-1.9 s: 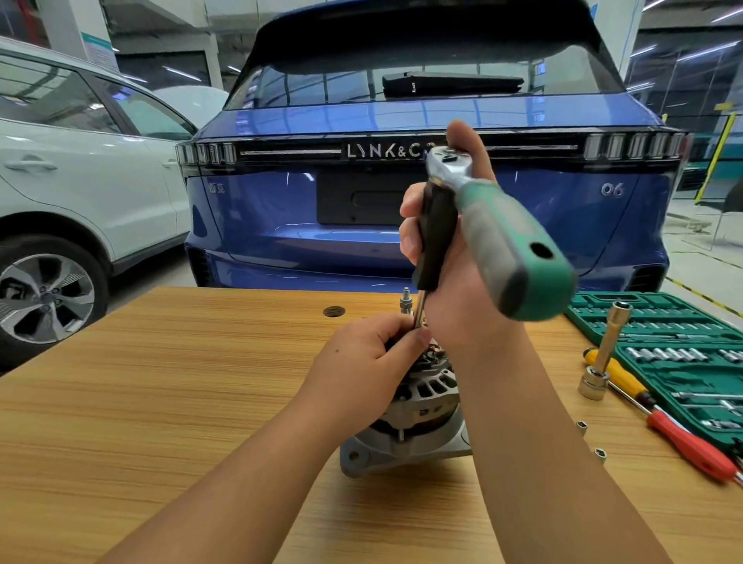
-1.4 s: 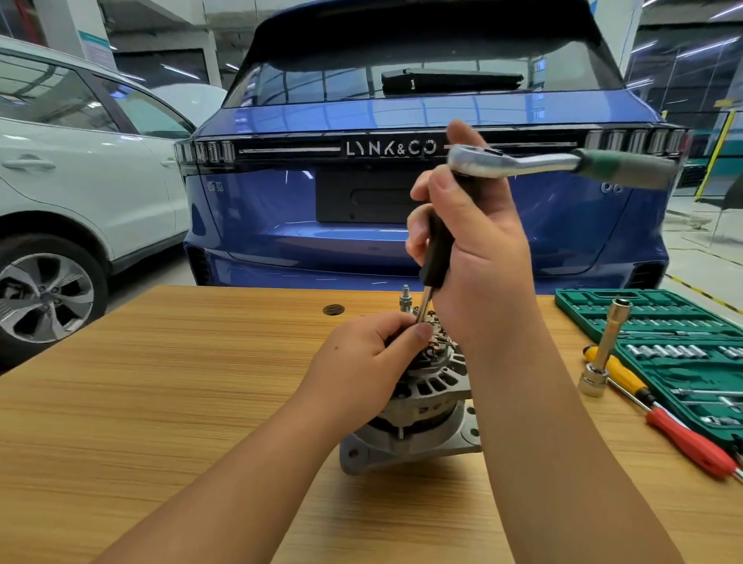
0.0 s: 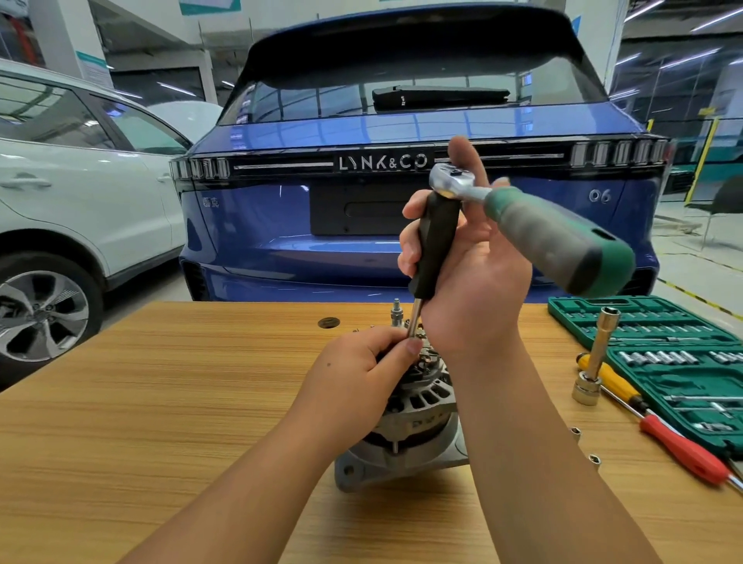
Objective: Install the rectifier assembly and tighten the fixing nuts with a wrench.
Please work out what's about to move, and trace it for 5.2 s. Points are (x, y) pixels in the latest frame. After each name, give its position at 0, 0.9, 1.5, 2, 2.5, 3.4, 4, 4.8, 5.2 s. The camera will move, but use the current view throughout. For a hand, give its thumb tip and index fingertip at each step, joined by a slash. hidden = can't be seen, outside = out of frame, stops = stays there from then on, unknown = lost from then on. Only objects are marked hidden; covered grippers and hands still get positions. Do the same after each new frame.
green-handled ratchet wrench with black socket driver: (453, 181) (434, 182) (467, 182) (424, 187) (442, 180) (424, 175) (413, 182) (428, 186) (450, 180)
right hand: (478, 181)/(437, 148) (455, 183)/(415, 149) (422, 200)/(449, 152) (422, 172)/(405, 211) (407, 203)/(428, 146) (390, 197)/(408, 147) (416, 156)/(404, 178) (470, 169)/(399, 149) (410, 189)/(420, 145)

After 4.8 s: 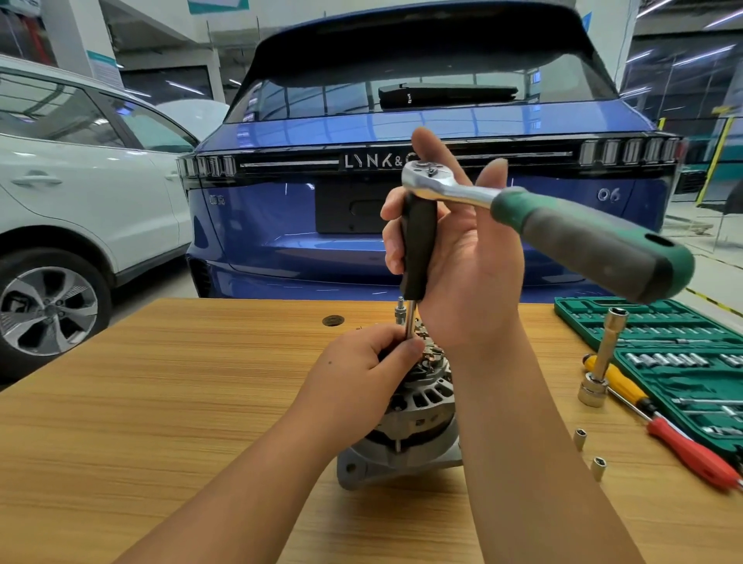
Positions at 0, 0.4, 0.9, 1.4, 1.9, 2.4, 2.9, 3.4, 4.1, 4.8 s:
green-handled ratchet wrench with black socket driver: (432, 183) (454, 177) (430, 182) (435, 177) (424, 180) (425, 179) (449, 177) (426, 182) (441, 177) (451, 175)
right hand: (475, 166)/(403, 146) (414, 186)/(424, 142) (458, 153)/(405, 155) (394, 193)/(408, 139) (433, 155)/(410, 173) (387, 205)/(403, 141) (407, 183)/(412, 195) (398, 202)/(401, 143) (399, 195)/(417, 138) (410, 183)/(407, 187)

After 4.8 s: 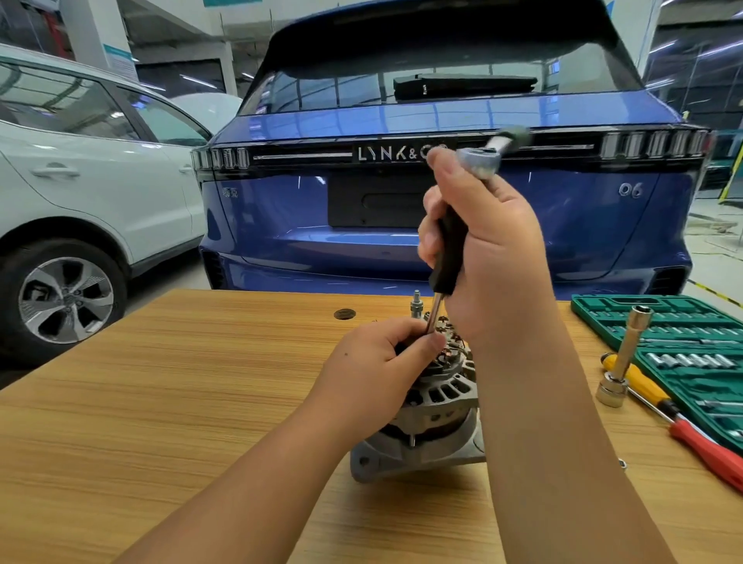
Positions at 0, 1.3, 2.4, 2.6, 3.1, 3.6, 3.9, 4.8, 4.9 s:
green-handled ratchet wrench with black socket driver: (476, 163) (445, 174) (453, 180) (464, 178) (457, 177) (477, 169) (458, 170) (476, 166) (457, 167)
left hand: (441, 329)/(453, 341) (440, 330)/(448, 348) (440, 331)/(446, 352) (441, 333)/(447, 350) (440, 331)/(446, 356) (440, 333)/(450, 346) (437, 332)/(448, 344) (437, 330)/(448, 342) (437, 330)/(446, 349)
right hand: (432, 172)/(430, 175) (407, 197)/(421, 127) (477, 189)/(409, 149) (442, 165)/(414, 156) (407, 204)/(425, 134) (423, 170)/(423, 186) (408, 187)/(427, 123) (434, 181)/(454, 124) (425, 187)/(440, 125)

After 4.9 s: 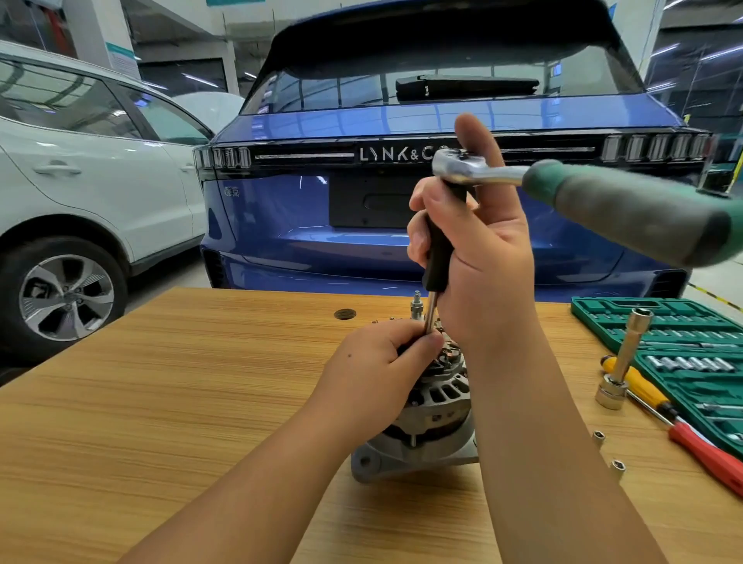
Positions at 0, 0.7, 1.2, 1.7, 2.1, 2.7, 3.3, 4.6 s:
green-handled ratchet wrench with black socket driver: (460, 167) (497, 169) (446, 174) (443, 167) (448, 170) (434, 172) (436, 175) (445, 171)
right hand: (428, 188)/(444, 126) (454, 167)/(458, 131) (480, 147)/(418, 151) (407, 190)/(428, 126) (453, 156)/(426, 156) (398, 194)/(414, 131) (397, 193)/(396, 192) (445, 155)/(422, 133)

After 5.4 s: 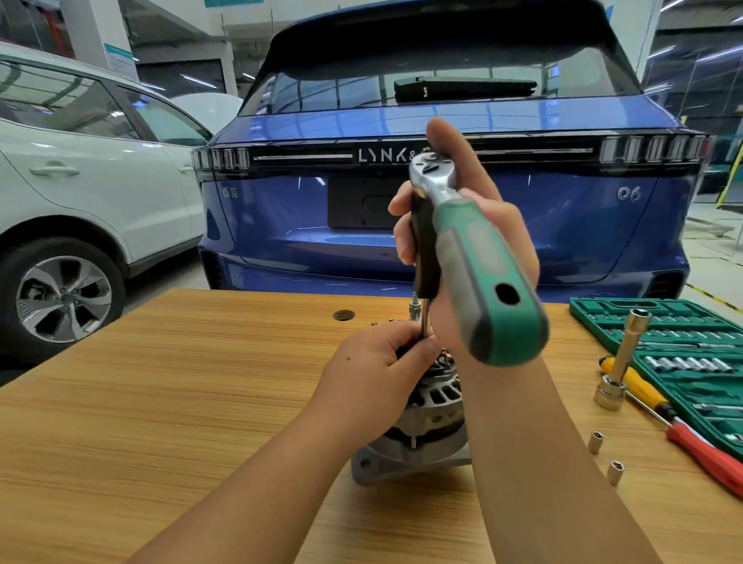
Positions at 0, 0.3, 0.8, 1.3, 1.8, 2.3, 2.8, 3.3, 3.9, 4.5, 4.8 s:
green-handled ratchet wrench with black socket driver: (434, 176) (460, 169) (458, 167) (437, 171) (447, 170) (433, 173) (456, 163) (443, 169) (444, 165) (444, 164) (414, 170)
right hand: (438, 193)/(416, 134) (423, 167)/(420, 187) (414, 190)/(434, 143) (459, 149)/(418, 159) (410, 192)/(432, 127) (451, 154)/(412, 152) (417, 194)/(435, 150) (484, 162)/(418, 141) (415, 202)/(409, 192) (419, 208)/(430, 158) (399, 203)/(413, 150)

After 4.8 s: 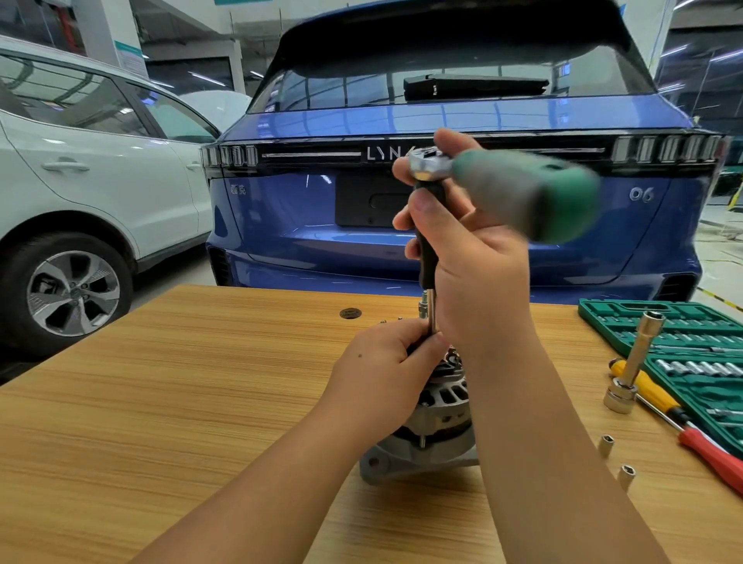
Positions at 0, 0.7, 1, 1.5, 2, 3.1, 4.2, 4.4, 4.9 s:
green-handled ratchet wrench with black socket driver: (430, 166) (498, 165) (493, 164) (524, 151) (524, 159) (473, 130) (445, 155) (445, 154) (439, 150)
metal alternator with rectifier assembly: (433, 405) (436, 406) (434, 405) (439, 402) (425, 398) (445, 390) stops
left hand: (444, 325)/(453, 349) (452, 331)/(464, 345) (403, 296)/(435, 315) (389, 303)/(413, 315) (356, 318)/(390, 318) (428, 372)/(410, 353) stops
right hand: (413, 200)/(430, 146) (459, 159)/(449, 178) (458, 156)/(451, 175) (486, 147)/(481, 168) (488, 156)/(492, 146) (486, 110)/(480, 115) (443, 145)/(433, 148) (446, 147)/(427, 141) (455, 131)/(437, 141)

